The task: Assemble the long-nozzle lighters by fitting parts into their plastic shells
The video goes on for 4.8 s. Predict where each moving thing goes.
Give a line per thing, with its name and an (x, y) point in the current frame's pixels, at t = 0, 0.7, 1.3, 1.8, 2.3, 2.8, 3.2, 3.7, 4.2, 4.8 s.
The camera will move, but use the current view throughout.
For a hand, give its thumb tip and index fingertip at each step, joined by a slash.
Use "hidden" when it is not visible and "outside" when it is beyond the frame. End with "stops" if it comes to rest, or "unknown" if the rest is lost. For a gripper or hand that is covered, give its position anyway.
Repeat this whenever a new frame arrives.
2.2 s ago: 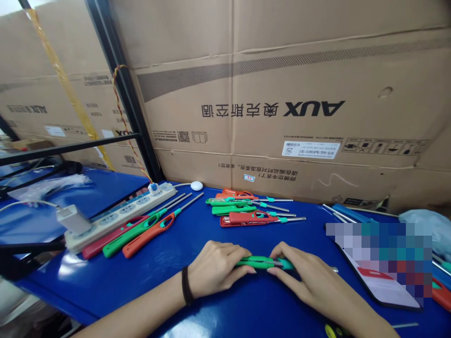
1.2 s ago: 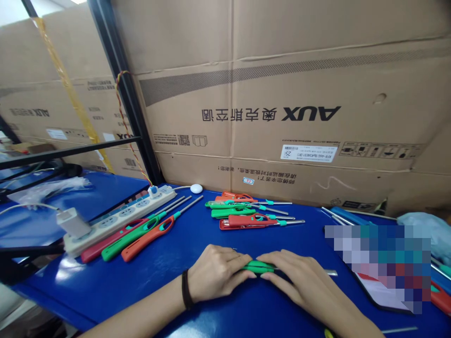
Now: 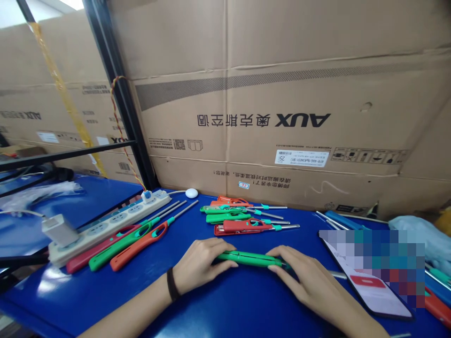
green long-nozzle lighter body: (261, 263) (253, 275) (250, 276) (257, 268) (258, 279) (257, 280) (254, 287) (253, 290) (259, 286) (249, 284)
green lighter shell cover: (251, 255) (246, 270) (238, 272) (244, 265) (250, 276) (249, 277) (240, 279) (244, 273) (263, 255) (267, 256)
left hand: (237, 265)/(237, 254) (242, 280)/(240, 273) (245, 291)/(218, 278) (242, 282)/(213, 276) (249, 287)/(250, 265) (247, 291)/(250, 268) (233, 292)/(246, 272) (236, 293)/(246, 264) (238, 294)/(240, 250) (233, 274)/(236, 278)
right hand: (271, 266)/(266, 264) (253, 278)/(246, 272) (253, 279)/(246, 274) (269, 272)/(260, 257) (262, 280)/(248, 277) (264, 282)/(253, 277) (255, 293)/(256, 289) (258, 276)/(256, 278) (273, 253)/(277, 262) (248, 283)/(247, 283)

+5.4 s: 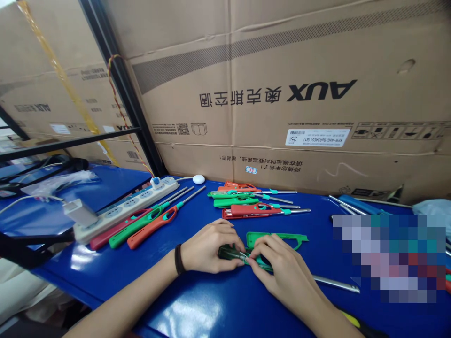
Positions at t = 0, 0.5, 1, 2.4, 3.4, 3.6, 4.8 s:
right hand: (255, 257)/(252, 263) (257, 259)/(253, 263) (260, 262)/(257, 267) (261, 251)/(257, 252) (260, 256)/(253, 253) (259, 256)/(253, 259) (260, 261)/(251, 265)

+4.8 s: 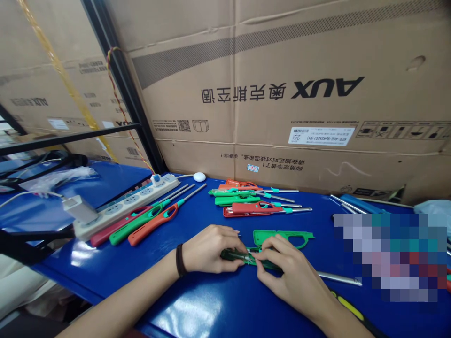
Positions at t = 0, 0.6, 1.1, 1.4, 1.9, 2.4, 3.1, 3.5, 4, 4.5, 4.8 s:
left hand: (245, 265)/(250, 260) (244, 264)/(249, 259) (244, 265)/(247, 259) (242, 264)/(246, 259) (251, 273)/(257, 258) (255, 265)/(261, 263) (256, 264)/(259, 264) (256, 264)/(260, 263) (257, 265)/(260, 264) (259, 266)/(260, 261) (258, 266)/(257, 264)
right hand: (261, 260)/(253, 263) (262, 257)/(251, 260) (261, 261)/(256, 270) (277, 242)/(272, 248) (276, 265)/(273, 268) (278, 265)/(273, 271) (284, 273)/(281, 272) (283, 272)/(281, 274) (281, 277)/(280, 274) (278, 276)/(279, 275) (278, 271)/(279, 274)

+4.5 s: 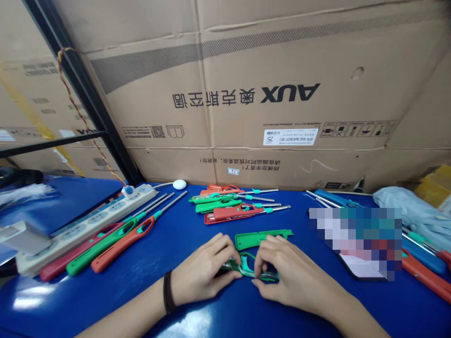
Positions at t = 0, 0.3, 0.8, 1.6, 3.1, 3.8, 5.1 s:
left hand: (240, 273)/(241, 268) (240, 274)/(239, 272) (240, 276)/(236, 276) (235, 274)/(239, 271) (233, 275)/(241, 272) (232, 274)/(239, 273) (238, 277)/(241, 279)
right hand: (260, 281)/(260, 279) (259, 275)/(260, 279) (267, 275)/(266, 280) (269, 282)/(263, 282) (258, 266)/(259, 276) (256, 267)/(257, 277) (259, 272)/(251, 281)

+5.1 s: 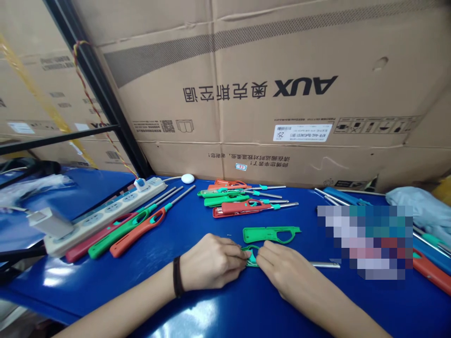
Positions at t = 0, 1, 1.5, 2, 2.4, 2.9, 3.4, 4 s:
green long-nozzle lighter body: (252, 257) (266, 264) (264, 263) (261, 262) (261, 262) (255, 265) (247, 263) (250, 263)
green lighter shell cover: (270, 234) (269, 234) (271, 235) (274, 227) (272, 228) (244, 255) stops
left hand: (247, 267)/(250, 270) (246, 272)/(254, 262) (243, 247)/(243, 249) (242, 266)/(241, 247) (242, 250)/(241, 248) (236, 255)/(240, 236) (227, 266)/(233, 243) (221, 263)/(226, 246)
right hand: (267, 265)/(258, 272) (273, 241)/(266, 226) (275, 241)/(269, 229) (278, 232)/(272, 226) (269, 232)/(269, 227) (242, 266)/(242, 250) (244, 266)/(247, 253) (256, 263)/(249, 247)

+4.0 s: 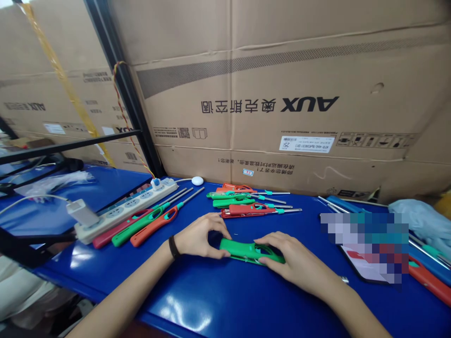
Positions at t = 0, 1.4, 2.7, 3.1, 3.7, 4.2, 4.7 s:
green long-nozzle lighter body: (255, 260) (257, 262) (255, 248) (255, 243) (259, 244) (266, 245) (265, 247)
green lighter shell cover: (249, 252) (251, 253) (250, 243) (250, 238) (254, 240) (261, 240) (260, 243)
left hand: (229, 258)/(233, 243) (234, 264)/(235, 245) (240, 250)/(247, 238) (234, 244)/(247, 238) (238, 246)/(246, 236) (251, 248)/(248, 239) (248, 249)/(245, 244)
right hand: (261, 260)/(254, 246) (264, 266)/(256, 239) (261, 254)/(251, 237) (271, 248)/(256, 245) (270, 252)/(259, 242) (273, 249)/(267, 238) (271, 251)/(266, 245)

